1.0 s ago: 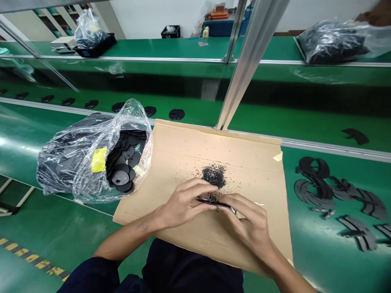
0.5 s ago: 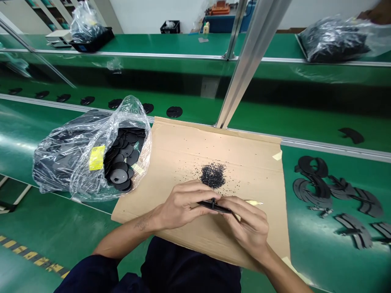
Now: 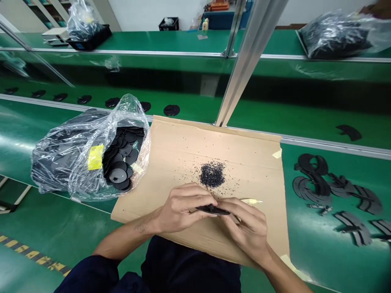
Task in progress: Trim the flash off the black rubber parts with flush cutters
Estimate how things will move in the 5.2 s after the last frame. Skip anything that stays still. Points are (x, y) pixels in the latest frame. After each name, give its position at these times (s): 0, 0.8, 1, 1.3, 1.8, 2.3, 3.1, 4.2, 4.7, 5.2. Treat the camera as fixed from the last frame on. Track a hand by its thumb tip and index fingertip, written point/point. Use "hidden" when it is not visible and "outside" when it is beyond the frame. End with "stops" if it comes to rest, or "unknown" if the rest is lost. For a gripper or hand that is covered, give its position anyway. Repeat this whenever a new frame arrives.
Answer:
black rubber disc: (213, 210) (206, 195) (207, 198) (206, 198) (202, 192) (207, 186) (210, 198) (200, 131) (197, 117) (191, 114)
flush cutters with cream handles: (238, 218) (244, 212) (234, 210) (233, 208) (232, 198) (228, 209) (234, 202) (248, 203) hidden hidden
left hand: (215, 209)/(221, 203) (210, 198)/(216, 189) (212, 202)/(219, 194) (210, 202)/(218, 193) (209, 198)/(216, 189) (206, 185)/(202, 180) (208, 196)/(216, 190) (202, 133)/(203, 132) (201, 117)/(200, 115) (194, 117)/(193, 112)
right hand: (222, 208)/(215, 207) (241, 212)/(238, 196) (235, 210)/(229, 195) (232, 209)/(226, 194) (230, 197)/(226, 188) (228, 206)/(221, 195) (231, 202)/(228, 189) (249, 206)/(246, 193) unknown

